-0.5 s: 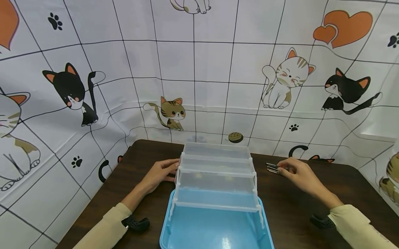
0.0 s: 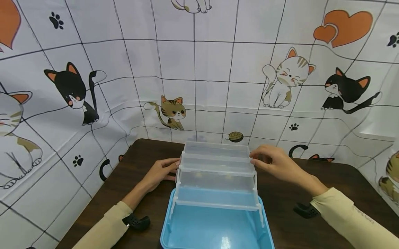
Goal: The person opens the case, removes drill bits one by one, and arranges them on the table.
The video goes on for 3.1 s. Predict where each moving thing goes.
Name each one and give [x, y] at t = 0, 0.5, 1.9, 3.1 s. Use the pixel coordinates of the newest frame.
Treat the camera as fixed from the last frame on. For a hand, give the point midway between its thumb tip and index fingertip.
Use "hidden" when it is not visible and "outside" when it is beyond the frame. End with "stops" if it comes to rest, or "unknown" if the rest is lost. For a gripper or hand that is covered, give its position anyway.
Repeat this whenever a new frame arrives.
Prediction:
dark twist drill bit: hidden hidden [210, 167] [262, 157]
right hand: [249, 160] [224, 164] [212, 169] [266, 158]

